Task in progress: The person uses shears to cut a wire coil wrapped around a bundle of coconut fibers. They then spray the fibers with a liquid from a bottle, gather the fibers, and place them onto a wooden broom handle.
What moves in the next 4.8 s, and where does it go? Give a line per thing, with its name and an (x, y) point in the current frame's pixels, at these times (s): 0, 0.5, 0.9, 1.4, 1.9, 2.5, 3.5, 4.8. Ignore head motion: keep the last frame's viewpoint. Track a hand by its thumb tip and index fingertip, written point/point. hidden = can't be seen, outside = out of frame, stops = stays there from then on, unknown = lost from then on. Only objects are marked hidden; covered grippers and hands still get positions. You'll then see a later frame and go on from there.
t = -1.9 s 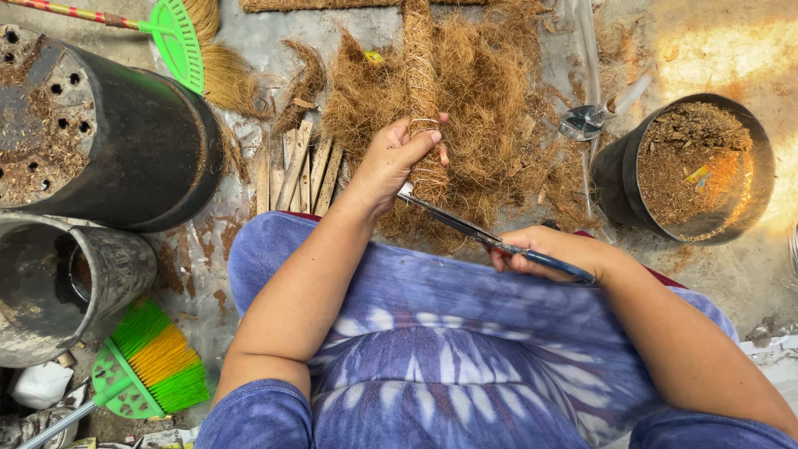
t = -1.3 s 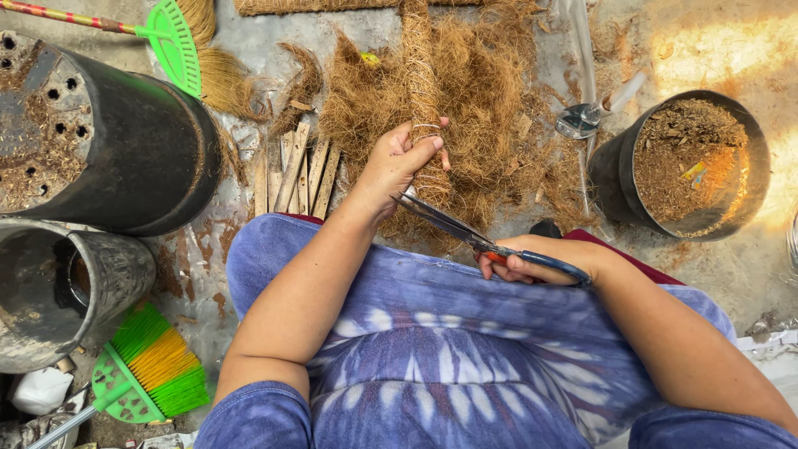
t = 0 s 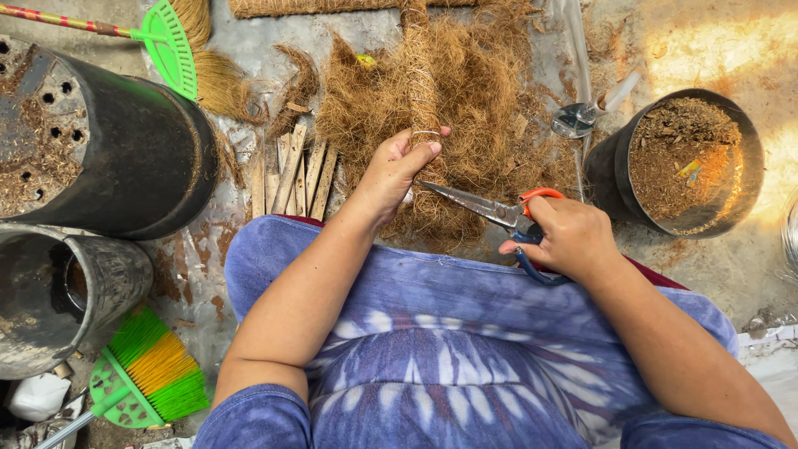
orange and blue handled shears: (514, 220) (510, 214) (516, 215) (509, 207) (518, 209) (510, 207) (528, 178) (533, 162)
wire-wrapped coconut fiber pole: (420, 90) (418, 89) (417, 89) (415, 90) (416, 94) (418, 96) (449, 104) (471, 118)
left hand: (437, 148)/(447, 133) (435, 148)/(444, 135) (429, 147)/(440, 134) (415, 130)/(445, 127) (414, 134)/(443, 128) (421, 137)/(445, 137) (448, 168)/(460, 170) (452, 191)/(465, 194)
right hand: (499, 250)/(538, 218) (495, 247)/(534, 189) (500, 244)/(537, 207) (497, 241)/(525, 190) (502, 237)/(534, 201) (497, 239)/(530, 201) (508, 212)/(552, 167) (511, 190)/(554, 163)

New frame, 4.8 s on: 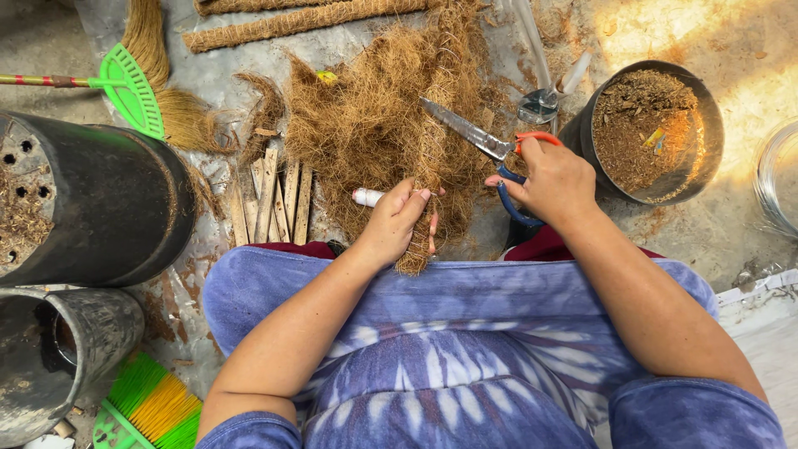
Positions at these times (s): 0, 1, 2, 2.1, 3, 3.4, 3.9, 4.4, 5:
orange and blue handled shears: (503, 152) (521, 141) (526, 127) (526, 124) (530, 121) (527, 124) (564, 94) (590, 69) (480, 141)
wire-wrapped coconut fiber pole: (435, 118) (438, 120) (444, 122) (446, 124) (444, 126) (444, 127) (478, 110) (535, 78) (416, 102)
left hand: (428, 192)/(442, 193) (424, 201)/(410, 209) (417, 198)/(435, 206) (422, 201)/(438, 209) (413, 196)/(438, 205) (414, 197)/(438, 206) (439, 212)/(453, 215) (435, 185)/(415, 120) (428, 164)/(419, 151)
right hand: (486, 183)/(523, 151) (501, 171)/(542, 139) (506, 164)/(552, 132) (507, 159)/(553, 126) (509, 155)/(555, 124) (505, 156)/(548, 132) (569, 100)/(523, 117) (546, 64)/(541, 76) (461, 162)/(471, 150)

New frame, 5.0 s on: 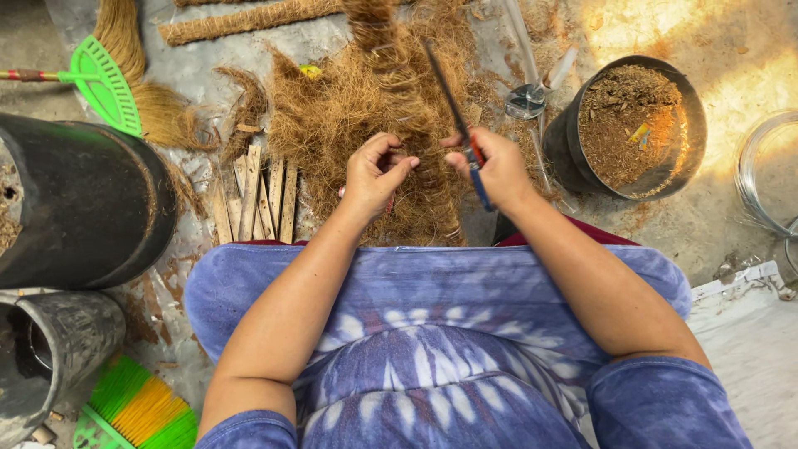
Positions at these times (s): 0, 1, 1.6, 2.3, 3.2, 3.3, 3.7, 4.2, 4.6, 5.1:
orange and blue handled shears: (466, 137) (487, 143) (486, 155) (487, 189) (477, 189) (476, 189) (473, 189) (473, 183) (471, 187) (476, 181)
wire-wrapped coconut fiber pole: (401, 97) (339, 110) (359, 115) (366, 110) (363, 112) (364, 111) (364, 111) (376, 112) (375, 112) (385, 112)
left hand: (415, 161)/(405, 148) (379, 138)/(362, 149) (385, 146)/(373, 147) (383, 144)/(374, 143) (386, 161)/(378, 148) (391, 160)/(377, 157) (395, 163)/(379, 163) (409, 172)/(397, 167) (407, 172)/(397, 163) (417, 176)/(406, 170)
right hand: (447, 159)/(457, 147) (475, 178)/(510, 131) (472, 184)/(514, 153) (481, 207)/(491, 194) (466, 207)/(490, 194) (465, 209)/(492, 198) (461, 206)/(480, 192) (463, 205)/(487, 196) (456, 208)/(485, 191) (460, 196)/(483, 184)

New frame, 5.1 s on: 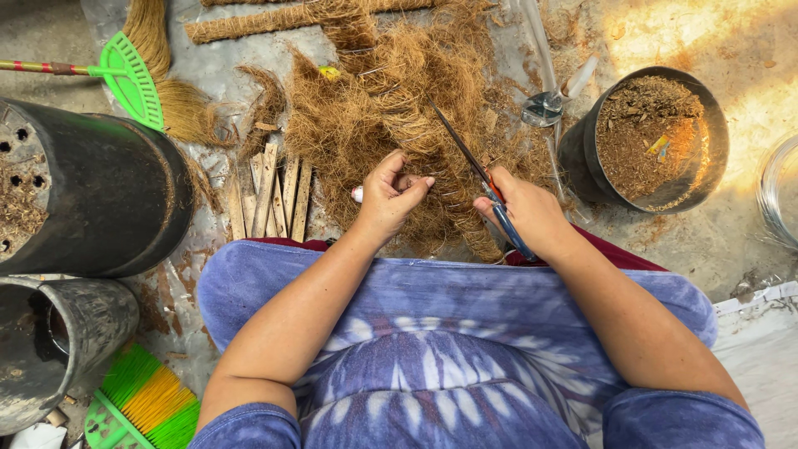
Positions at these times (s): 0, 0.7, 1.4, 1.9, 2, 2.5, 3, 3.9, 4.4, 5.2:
orange and blue handled shears: (490, 187) (486, 187) (481, 174) (480, 181) (479, 174) (479, 168) (481, 156) (485, 146) (487, 128) (492, 117)
wire-wrapped coconut fiber pole: (401, 115) (410, 114) (420, 113) (422, 111) (423, 112) (427, 111) (435, 110) (441, 109) stops
left hand: (430, 180)/(420, 173) (433, 184)/(419, 179) (439, 193)/(423, 190) (439, 195)/(426, 191) (440, 196)/(427, 192) (446, 201)/(426, 198) (449, 208)/(439, 201) (456, 213)/(440, 204) stops
right hand: (473, 202)/(496, 191) (468, 206)/(498, 190) (467, 193)/(489, 183) (465, 194)/(487, 184) (463, 193)/(484, 180) (462, 189)/(485, 177) (460, 177)/(491, 170) (465, 171)/(490, 166) (468, 155)/(485, 150) (470, 139)/(500, 128)

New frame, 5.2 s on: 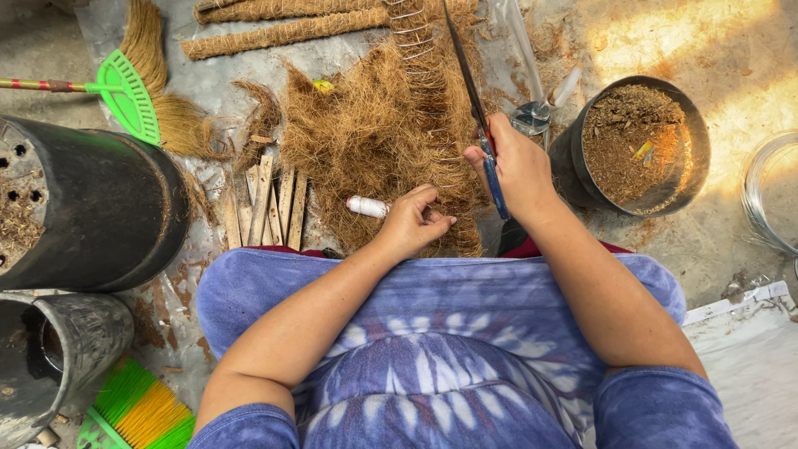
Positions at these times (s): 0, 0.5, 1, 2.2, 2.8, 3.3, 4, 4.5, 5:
orange and blue handled shears: (483, 125) (475, 94) (487, 64) (486, 81) (488, 121) (497, 133) (507, 114) stops
wire-wrapped coconut fiber pole: (436, 117) (443, 112) (455, 104) (449, 104) (437, 104) (433, 103) (432, 105) stops
left hand: (452, 219)/(435, 214) (456, 221)/(440, 214) (464, 222)/(458, 202) (460, 219)/(444, 211) (454, 208)/(439, 199) (451, 202)/(446, 185) (451, 199)/(438, 192) (452, 196)/(440, 180) (451, 191)/(434, 179)
right hand: (462, 147)/(490, 136) (457, 114)/(480, 110) (466, 79)/(491, 94) (462, 101)/(499, 100) (470, 143)/(496, 136) (471, 152)/(511, 140) (477, 140)/(529, 119) (474, 136)/(531, 94) (475, 136)/(529, 98)

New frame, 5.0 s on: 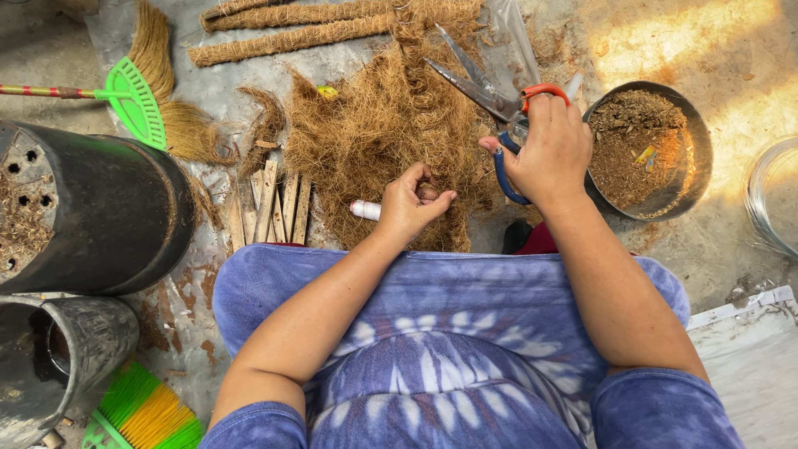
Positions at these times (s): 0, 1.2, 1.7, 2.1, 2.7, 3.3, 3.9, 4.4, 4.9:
orange and blue handled shears: (510, 114) (494, 102) (504, 105) (493, 109) (490, 161) (484, 166) (492, 145) (494, 135) (476, 133)
wire-wrapped coconut fiber pole: (429, 110) (438, 109) (434, 109) (434, 109) (400, 113) (404, 115) (410, 117) stops
left hand: (453, 195)/(437, 183) (461, 207)/(440, 200) (458, 203)/(437, 197) (457, 204)/(436, 197) (433, 173)/(410, 170) stops
right hand: (477, 141)/(530, 103) (464, 128)/(522, 96) (470, 128)/(522, 95) (462, 131)/(513, 108) (474, 188)/(502, 146) (463, 195)/(502, 161) (473, 174)/(517, 133) (470, 164)/(514, 137) (456, 164)/(492, 131)

